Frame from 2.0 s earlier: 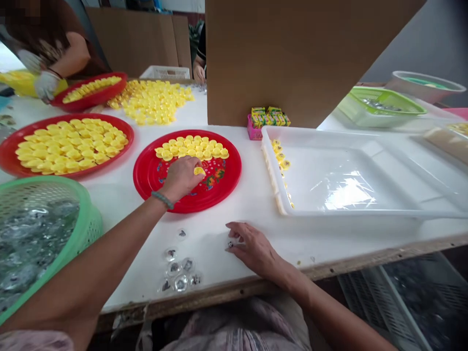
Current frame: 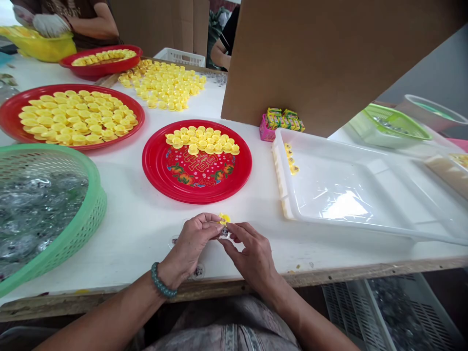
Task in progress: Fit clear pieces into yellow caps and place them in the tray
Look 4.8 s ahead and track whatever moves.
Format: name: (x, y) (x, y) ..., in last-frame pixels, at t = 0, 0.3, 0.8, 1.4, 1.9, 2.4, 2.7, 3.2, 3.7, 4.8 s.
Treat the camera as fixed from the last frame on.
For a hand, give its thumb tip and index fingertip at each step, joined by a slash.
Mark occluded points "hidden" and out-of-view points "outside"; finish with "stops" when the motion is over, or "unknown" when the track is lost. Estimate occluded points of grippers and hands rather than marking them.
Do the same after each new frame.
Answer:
yellow plastic cap: (224, 218) (221, 220) (225, 220) (224, 223) (229, 221) (302, 180) (296, 179) stops
clear round piece with dark print: (224, 232) (229, 221) (226, 222) (226, 223) (230, 222) (303, 179) (297, 178) stops
yellow plastic cap: (193, 149) (193, 149) (193, 149) (193, 149) (193, 149) (193, 149) (193, 149) (193, 149) hidden (225, 224)
clear round piece with dark print: hidden hidden hidden hidden hidden hidden hidden hidden (224, 236) (241, 230)
left hand: (226, 225)/(222, 220) (218, 214)/(220, 212) (224, 217)/(226, 214) (229, 217)/(223, 215) (229, 217)/(224, 212) (233, 218)/(228, 217) (219, 209)/(217, 209) (181, 183)/(179, 183) (197, 146)/(191, 141) (230, 226)/(226, 222)
right hand: (224, 238)/(222, 226) (229, 227)/(228, 218) (228, 224)/(223, 220) (226, 225)/(224, 217) (229, 229)/(231, 226) (304, 178)/(309, 183) (301, 177)/(305, 172) (193, 235)/(185, 231) (229, 234)/(222, 238) (247, 228)/(242, 229)

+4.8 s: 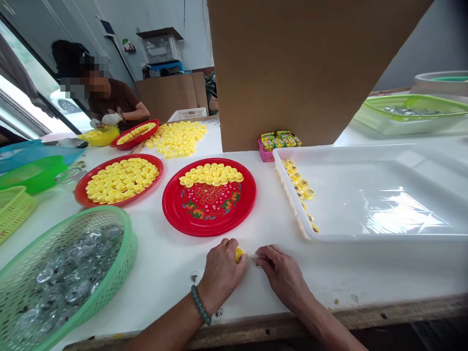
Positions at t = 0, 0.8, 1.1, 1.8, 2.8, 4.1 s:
left hand: (242, 256)/(238, 253) (202, 190)/(206, 196) (207, 186)/(207, 189) (206, 188)/(208, 188) (207, 176)/(209, 175) (209, 172)/(212, 168)

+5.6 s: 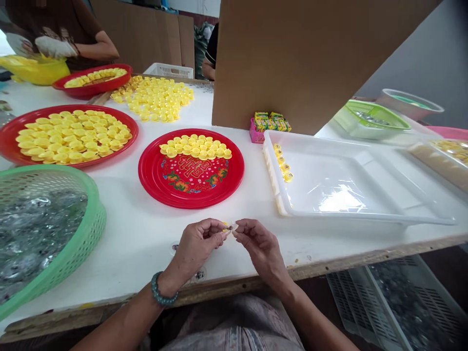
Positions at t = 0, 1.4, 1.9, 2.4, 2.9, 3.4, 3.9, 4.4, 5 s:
yellow plastic cap: (226, 228) (222, 227) (222, 230) (225, 230) (300, 186) (291, 187) stops
clear round piece with dark print: (230, 228) (224, 226) (223, 230) (226, 230) (300, 186) (292, 185) stops
clear round piece with dark print: hidden hidden hidden hidden hidden hidden (195, 256) (221, 230) (226, 226)
left hand: (229, 232)/(229, 230) (218, 221)/(224, 221) (225, 222)/(221, 225) (228, 223)/(224, 223) (205, 223)/(201, 221) (183, 235)/(180, 233) (182, 245)/(186, 242) (217, 231)/(220, 227) (226, 228)/(224, 223)
right hand: (238, 233)/(237, 224) (223, 232)/(222, 228) (225, 231)/(223, 233) (226, 236)/(229, 234) (299, 186)/(305, 189) (270, 201)/(265, 195) (202, 259)/(201, 265) (223, 231)/(225, 224) (233, 231)/(227, 208)

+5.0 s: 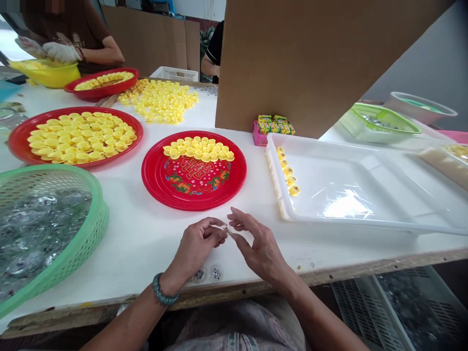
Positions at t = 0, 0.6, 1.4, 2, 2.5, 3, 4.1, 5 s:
yellow plastic cap: (174, 155) (174, 155) (179, 160) (227, 227) (229, 236) (230, 236) (229, 232) (296, 200)
clear round piece with dark print: (227, 229) (240, 217) (243, 217) (252, 233) (240, 238) (230, 235) (232, 233) (298, 199)
left hand: (226, 231)/(225, 226) (202, 176)/(199, 170) (180, 160)/(179, 156) (235, 229)/(225, 228) (225, 227)/(228, 226) (224, 232)/(228, 235) (239, 235)/(229, 233) (232, 221)/(226, 218)
right hand: (234, 234)/(228, 211) (236, 222)/(233, 212) (237, 220)/(236, 211) (247, 240)/(246, 228) (236, 244)/(236, 236) (233, 241)/(231, 238) (238, 240)/(234, 242) (302, 197)/(307, 193)

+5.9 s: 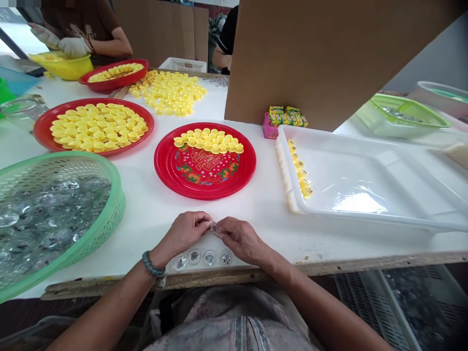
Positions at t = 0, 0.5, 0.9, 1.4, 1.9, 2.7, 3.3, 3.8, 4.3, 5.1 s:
yellow plastic cap: (307, 192) (307, 192) (307, 192) (307, 192) (307, 192) (307, 192) (307, 192) (307, 192) (307, 192) (312, 202)
clear round piece with dark print: (308, 191) (308, 191) (308, 191) (308, 191) (308, 191) (308, 191) (308, 191) (308, 191) (308, 191) (313, 201)
yellow plastic cap: (178, 142) (178, 142) (178, 142) (178, 142) (183, 136) (214, 163) (236, 215) (234, 216) (234, 217) hidden
clear round piece with dark print: (214, 228) (217, 224) (222, 218) (231, 209) (238, 205) (249, 205) (244, 215) (235, 216) (237, 216) hidden
left hand: (213, 222)/(216, 228) (216, 220)/(215, 224) (223, 218)/(222, 220) (231, 206)/(227, 210) (183, 137)/(179, 132) (216, 167)/(212, 162) (237, 219)/(240, 211) (235, 214)/(238, 213) (243, 212)/(231, 215) unknown
right hand: (220, 233)/(215, 235) (222, 228)/(223, 228) (225, 222)/(223, 216) (229, 215)/(228, 204) (236, 208)/(238, 200) (247, 209)/(247, 199) (244, 220)/(240, 212) (239, 218)/(235, 220) (240, 217)/(239, 220) (316, 205)/(322, 201)

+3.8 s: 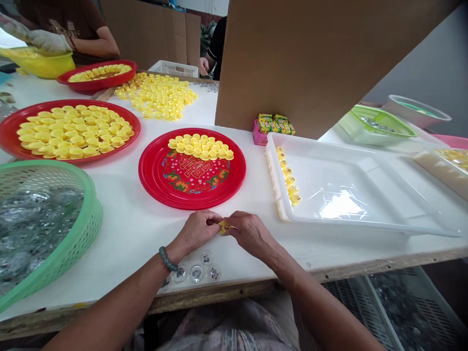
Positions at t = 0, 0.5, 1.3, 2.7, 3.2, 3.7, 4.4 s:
yellow plastic cap: (295, 199) (295, 199) (303, 208) (300, 207) (302, 206) (297, 204) (297, 204)
clear round piece with dark print: (296, 198) (296, 198) (303, 207) (301, 207) (303, 205) (298, 202) (298, 202)
right hand: (228, 229)/(225, 231) (229, 228)/(229, 230) (304, 213)/(309, 209) (295, 167)/(292, 165) (309, 211)/(310, 199) (303, 199)/(304, 193) unknown

